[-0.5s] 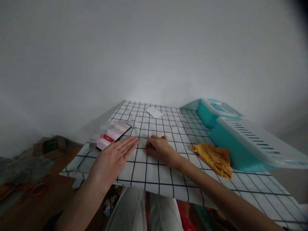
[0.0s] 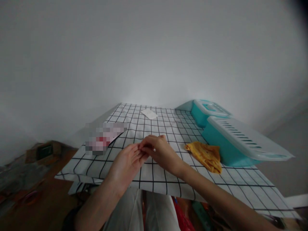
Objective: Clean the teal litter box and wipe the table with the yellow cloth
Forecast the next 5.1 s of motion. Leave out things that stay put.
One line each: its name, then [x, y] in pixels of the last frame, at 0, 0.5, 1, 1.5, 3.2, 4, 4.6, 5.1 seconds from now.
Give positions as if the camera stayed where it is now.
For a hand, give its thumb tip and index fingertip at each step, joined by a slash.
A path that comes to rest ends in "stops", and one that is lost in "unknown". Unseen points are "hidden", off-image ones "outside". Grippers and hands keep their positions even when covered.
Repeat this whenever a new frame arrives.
clear lid with teal handle: [241, 141] [238, 136] [240, 132] [242, 129] [245, 136] stops
white slotted tray: [244, 136] [243, 131] [244, 126] [245, 123] [250, 132] stops
left hand: [140, 152]/[148, 149] [183, 150]/[193, 147] [221, 148]/[230, 140] [235, 130]/[244, 122] unknown
right hand: [144, 147]/[141, 150] [248, 147]/[246, 143] [258, 142]/[250, 138] [258, 139]/[254, 136] [209, 105]/[210, 105] [210, 110]/[207, 111] [210, 110]/[207, 111] [207, 113]/[207, 111]

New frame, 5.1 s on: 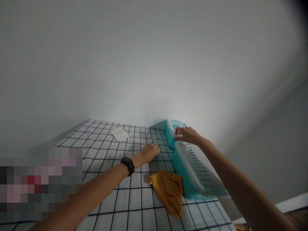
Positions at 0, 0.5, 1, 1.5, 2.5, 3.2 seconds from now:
left hand: [156, 151]/[157, 153] [170, 133]/[169, 134] [174, 131]/[173, 131] [163, 144]/[164, 146] [165, 145]/[165, 147] [175, 131]/[174, 132]

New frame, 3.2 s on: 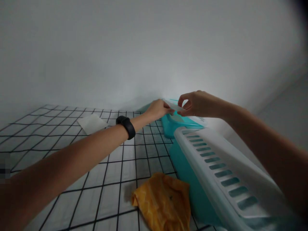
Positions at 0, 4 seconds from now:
left hand: [173, 112]/[171, 114] outside

